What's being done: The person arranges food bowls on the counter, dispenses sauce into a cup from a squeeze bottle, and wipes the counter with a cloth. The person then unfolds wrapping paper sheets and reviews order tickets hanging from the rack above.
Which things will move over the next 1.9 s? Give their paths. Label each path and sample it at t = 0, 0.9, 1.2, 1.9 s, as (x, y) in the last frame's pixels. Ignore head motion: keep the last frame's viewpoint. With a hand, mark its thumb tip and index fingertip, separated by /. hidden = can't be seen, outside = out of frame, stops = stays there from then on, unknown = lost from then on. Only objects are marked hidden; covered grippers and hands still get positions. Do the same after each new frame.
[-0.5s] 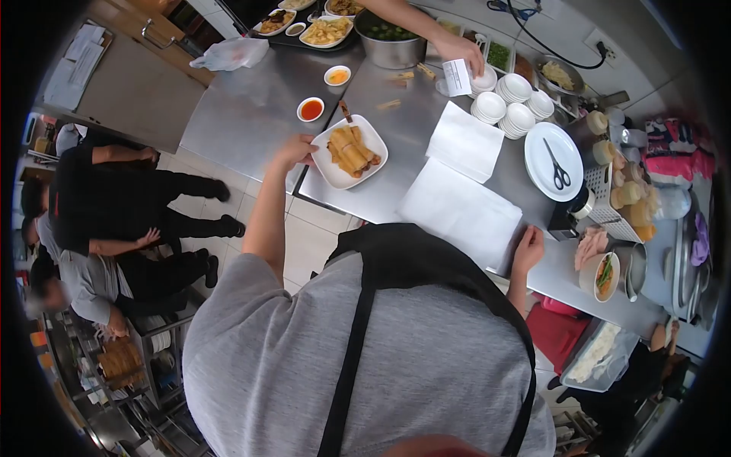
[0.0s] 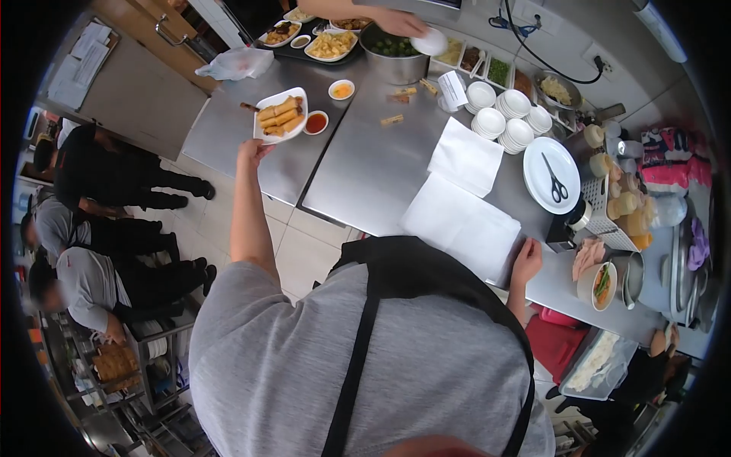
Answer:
white square plate of spring rolls: (280, 117) (275, 97) stops
left hand: (264, 136)/(266, 135) (359, 46)/(358, 42) outside unknown
right hand: (530, 236)/(529, 237) (535, 239)/(533, 240) (535, 240)/(533, 242) (572, 148)/(586, 130)

